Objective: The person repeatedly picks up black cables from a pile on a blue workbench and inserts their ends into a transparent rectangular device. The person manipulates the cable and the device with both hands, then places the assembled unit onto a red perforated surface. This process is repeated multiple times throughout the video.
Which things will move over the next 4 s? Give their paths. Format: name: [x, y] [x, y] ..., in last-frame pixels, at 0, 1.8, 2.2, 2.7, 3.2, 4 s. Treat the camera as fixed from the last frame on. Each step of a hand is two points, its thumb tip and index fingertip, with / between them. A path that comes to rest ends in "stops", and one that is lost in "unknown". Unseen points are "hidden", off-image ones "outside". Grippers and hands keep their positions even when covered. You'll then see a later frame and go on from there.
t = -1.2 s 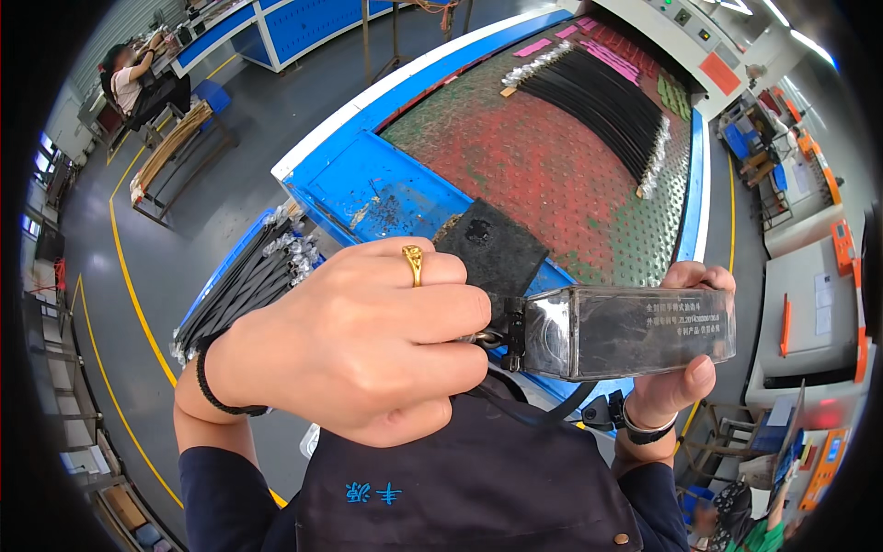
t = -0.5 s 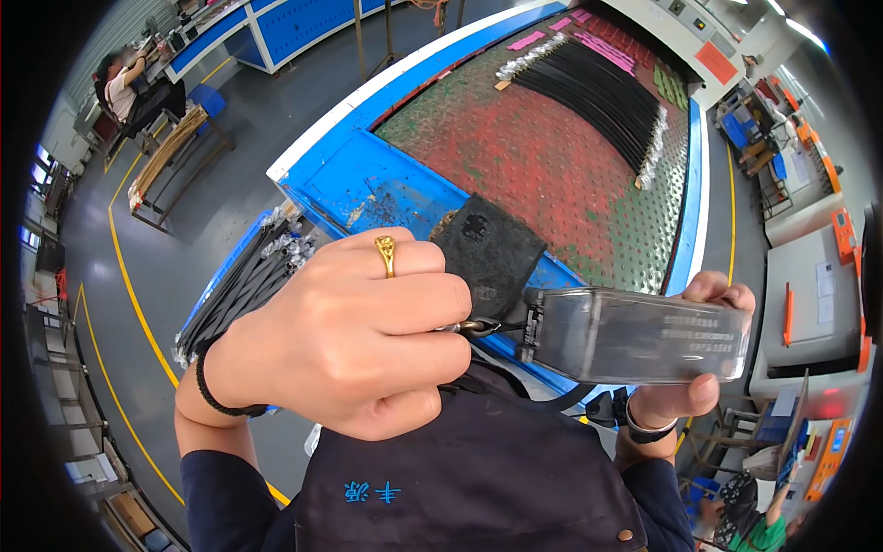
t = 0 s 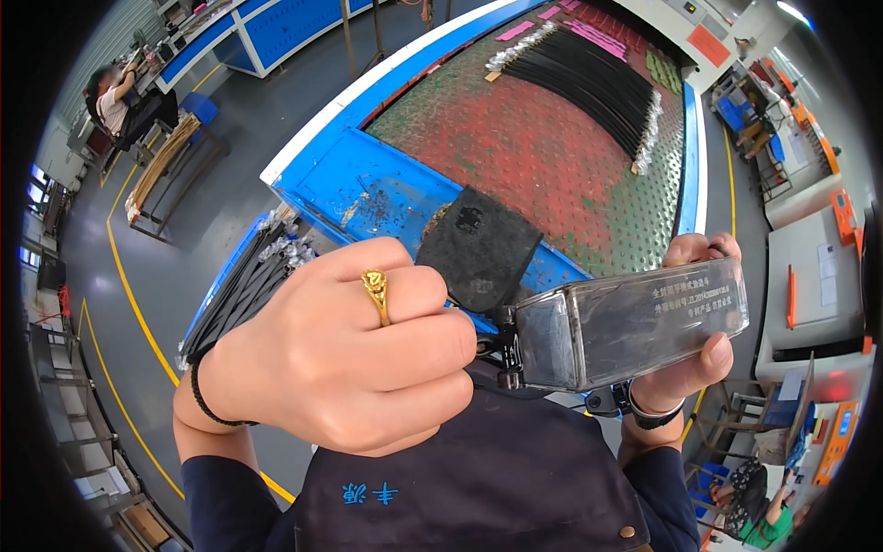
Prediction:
clear rectangular edge-paint applicator: [632, 326] [512, 237] stops
black strap with metal clasps: [531, 393] [608, 230] [658, 272] [655, 269] [624, 251] [601, 313]
left hand: [414, 385]/[394, 372] [401, 331]/[399, 318] [457, 347]/[461, 343] [463, 349]/[466, 348] [438, 330]/[435, 318] [448, 371]/[446, 364]
right hand: [723, 337]/[709, 223] [536, 330]/[539, 316] [570, 419]/[576, 362] [543, 431]/[544, 380] [560, 339]/[561, 325] [568, 409]/[536, 331]

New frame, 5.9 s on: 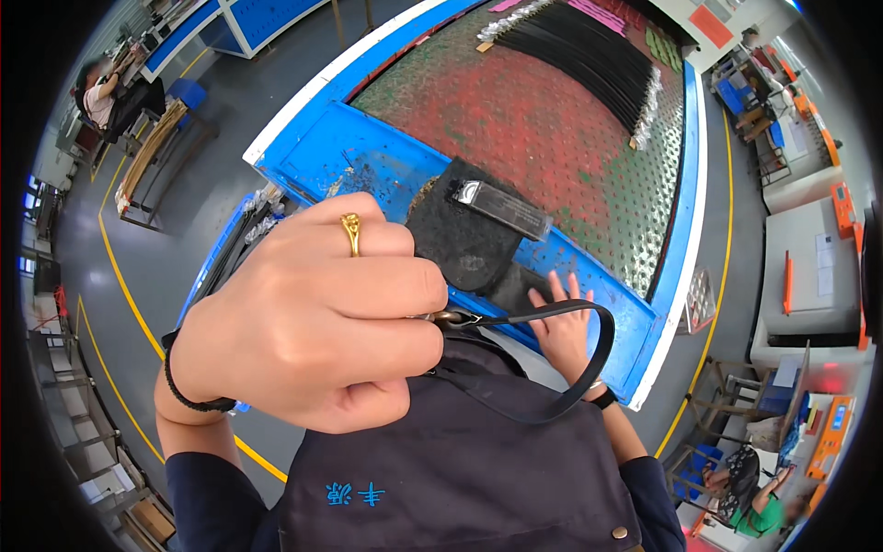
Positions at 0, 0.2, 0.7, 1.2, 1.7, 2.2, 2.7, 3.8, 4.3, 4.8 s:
black strap with metal clasps: [607, 328] [602, 328] [582, 412] [572, 421] [602, 382] [591, 284] [627, 127] outside outside outside
left hand: [353, 353]/[362, 349] [358, 352]/[367, 347] [389, 363]/[397, 364] [389, 365]/[396, 365] [380, 372]/[386, 372] [365, 353]/[351, 339] [367, 164]/[367, 155] [395, 75]/[402, 81] [495, 79]/[508, 79] [458, 48]/[472, 50]
right hand: [538, 316]/[541, 293] [571, 308]/[572, 289] [574, 424]/[534, 331] [569, 419]/[529, 331] [604, 420]/[541, 323] [644, 265]/[617, 229] [516, 325]/[535, 307] [542, 314]/[558, 304] [490, 91]/[507, 79] [606, 119]/[620, 122]

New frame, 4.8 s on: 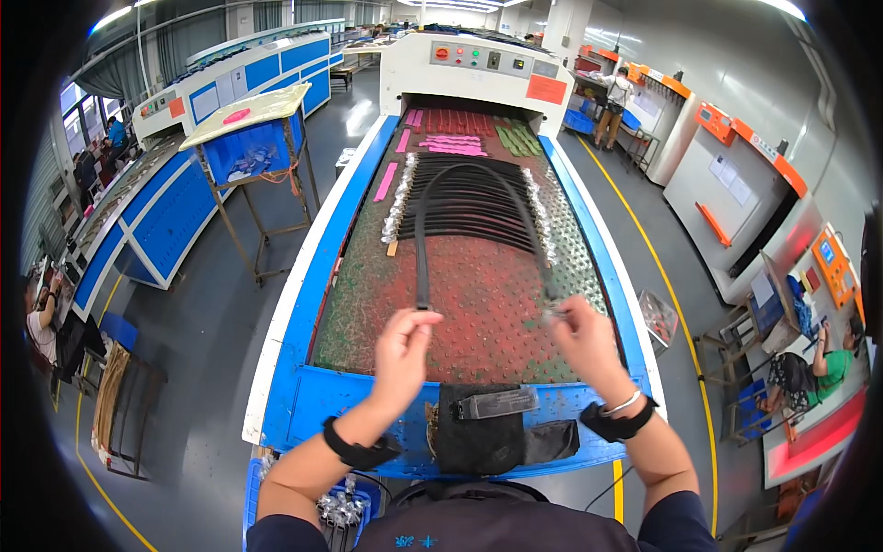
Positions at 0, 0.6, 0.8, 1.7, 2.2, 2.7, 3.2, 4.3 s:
black strap with metal clasps: [469, 166] [493, 291] [489, 308] [477, 236] stops
left hand: [428, 325]/[438, 320] [376, 309]/[384, 302] [381, 301]/[387, 286] [388, 246]/[389, 246] stops
right hand: [555, 321]/[565, 314] [603, 349]/[610, 349] [604, 345]/[607, 342] [559, 268]/[560, 266] [554, 265]/[555, 263] [554, 266]/[555, 263] [553, 265]/[555, 262] [558, 266]/[562, 256]

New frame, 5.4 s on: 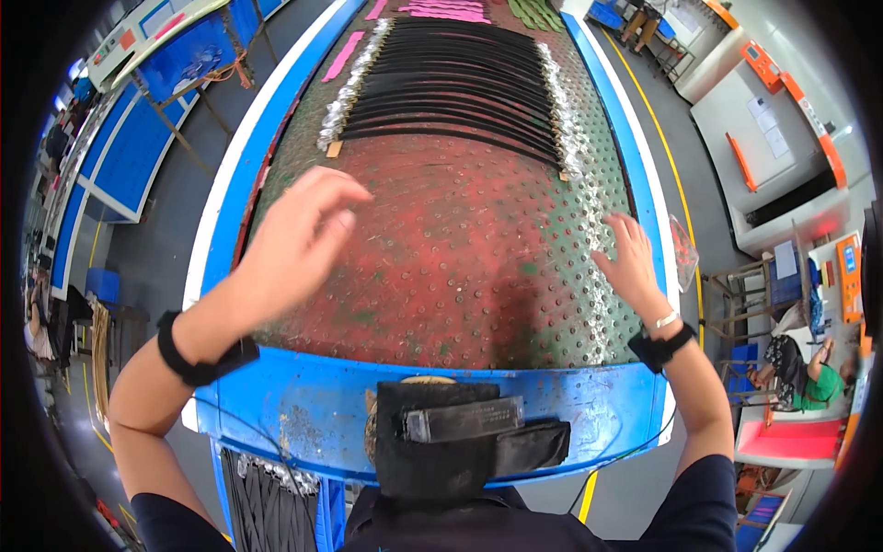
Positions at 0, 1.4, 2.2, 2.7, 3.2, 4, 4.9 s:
right hand: [598, 253]/[607, 219] [592, 244]/[592, 231] [563, 192]/[556, 185] [573, 198]/[570, 190] [645, 315]/[644, 302] [586, 436]/[584, 429] [508, 447]/[500, 440]

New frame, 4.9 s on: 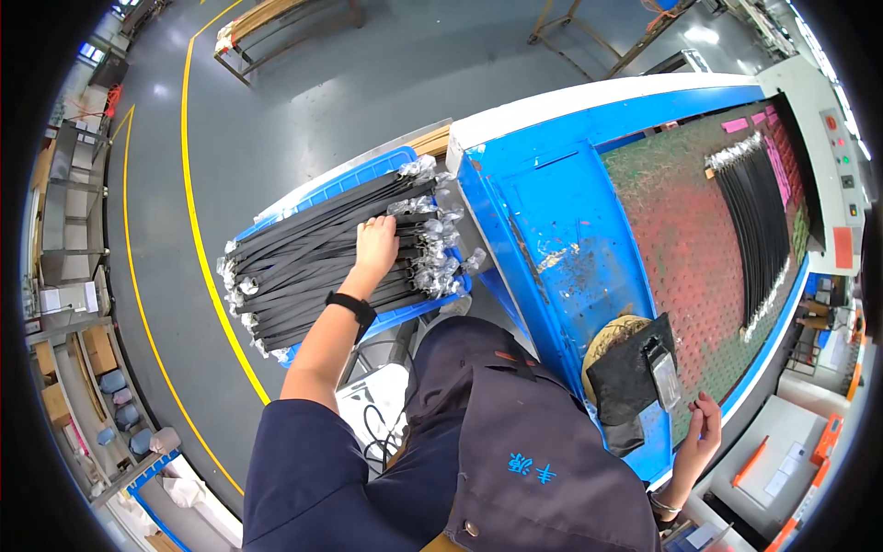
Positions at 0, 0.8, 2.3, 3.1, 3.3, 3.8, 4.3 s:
black strap with metal clasps: [338, 232] [489, 530] [663, 473] [649, 520] [642, 537] [661, 472] [660, 484]
left hand: [395, 237]/[391, 229] [533, 528]/[569, 485] [614, 507]/[617, 486] [631, 450]/[653, 457] [654, 482]/[668, 483] [650, 467]/[653, 464] [617, 475]/[624, 473]
right hand: [700, 411]/[696, 405] [719, 437]/[718, 429] [736, 486]/[739, 480] [732, 485]/[726, 486] [699, 478]/[678, 476] [636, 480]/[650, 465] [646, 493]/[651, 479]

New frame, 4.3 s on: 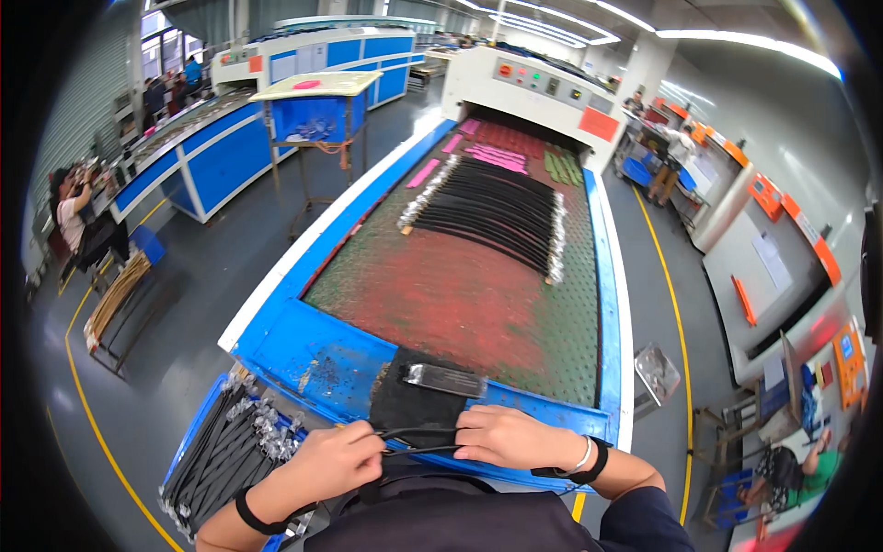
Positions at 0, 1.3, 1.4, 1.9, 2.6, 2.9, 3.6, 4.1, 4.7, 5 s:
clear rectangular edge-paint applicator: [446, 379] [512, 346] [517, 351] [504, 430] [504, 436] [503, 437] [517, 428] [536, 433] [518, 434] [533, 438]
black strap with metal clasps: [462, 442] [480, 438] [480, 439] [509, 472] [502, 478] [501, 478] [503, 478] [519, 478] [491, 483] [504, 486]
left hand: [377, 458]/[376, 453] [346, 481]/[363, 468] [349, 483]/[365, 470] [385, 489]/[398, 475] [389, 491]/[402, 482] [389, 492]/[402, 483] [390, 489]/[401, 479] [390, 488]/[403, 474] [404, 484]/[402, 477] [389, 492]/[399, 479]
right hand: [461, 458]/[467, 446] [556, 348]/[538, 329] [578, 345]/[551, 321] [578, 430]/[566, 355] [578, 436]/[573, 356] [577, 435]/[572, 356] [590, 417]/[577, 354] [609, 429]/[611, 356] [587, 428]/[582, 347] [603, 433]/[601, 354]

